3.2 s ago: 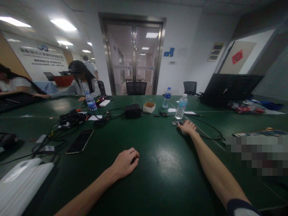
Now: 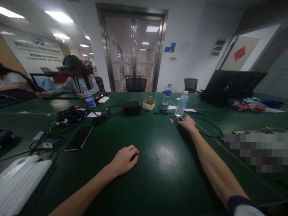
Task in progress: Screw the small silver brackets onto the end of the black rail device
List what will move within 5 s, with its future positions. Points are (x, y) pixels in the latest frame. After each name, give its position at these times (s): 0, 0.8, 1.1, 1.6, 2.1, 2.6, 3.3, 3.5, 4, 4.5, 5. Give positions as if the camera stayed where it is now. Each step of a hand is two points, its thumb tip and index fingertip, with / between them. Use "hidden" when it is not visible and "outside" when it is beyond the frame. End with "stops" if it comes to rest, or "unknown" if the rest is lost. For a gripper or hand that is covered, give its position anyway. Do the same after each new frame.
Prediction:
black rail device with silver frame: (181, 122) (183, 123) (184, 123) (179, 127) (146, 166) stops
small silver bracket: (171, 121) (171, 121) (171, 121) (171, 121) (171, 121) (171, 121) (171, 121) (171, 121) (162, 131) (151, 141) (152, 141)

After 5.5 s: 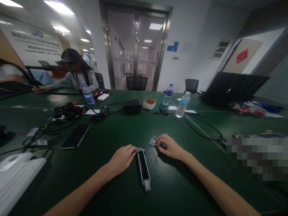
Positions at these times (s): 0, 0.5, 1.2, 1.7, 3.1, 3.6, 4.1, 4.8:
small silver bracket: (163, 145) (166, 144) (161, 149) hidden hidden hidden hidden (172, 139)
right hand: (159, 147)/(158, 147) (163, 145)/(163, 145) (153, 149)/(152, 148) (160, 140)/(157, 140) (168, 135)/(169, 138) (162, 141)/(162, 138) (163, 141)/(162, 140) (155, 144)/(154, 145)

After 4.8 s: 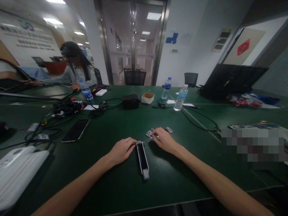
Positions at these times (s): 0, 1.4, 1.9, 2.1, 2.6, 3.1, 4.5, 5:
right hand: (153, 136)/(152, 137) (147, 145)/(146, 143) (147, 146)/(145, 144) (156, 137)/(154, 136) (156, 140)/(153, 138) (152, 141)/(153, 141) (146, 147)/(146, 144) (162, 131)/(158, 131)

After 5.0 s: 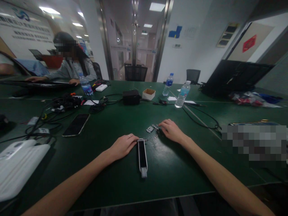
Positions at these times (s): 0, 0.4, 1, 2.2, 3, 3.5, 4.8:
right hand: (162, 128)/(158, 127) (160, 130)/(159, 130) (148, 139)/(147, 141) (148, 141)/(146, 141) (146, 143)/(145, 141) (152, 136)/(150, 134) (159, 134)/(158, 133)

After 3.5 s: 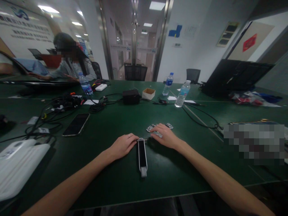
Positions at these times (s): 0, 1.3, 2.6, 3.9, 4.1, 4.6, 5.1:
right hand: (152, 135)/(150, 134) (159, 133)/(158, 132) (150, 141)/(149, 142) (149, 142)/(147, 141) (150, 142)/(147, 141) (148, 141)/(147, 140) (147, 141)/(145, 141)

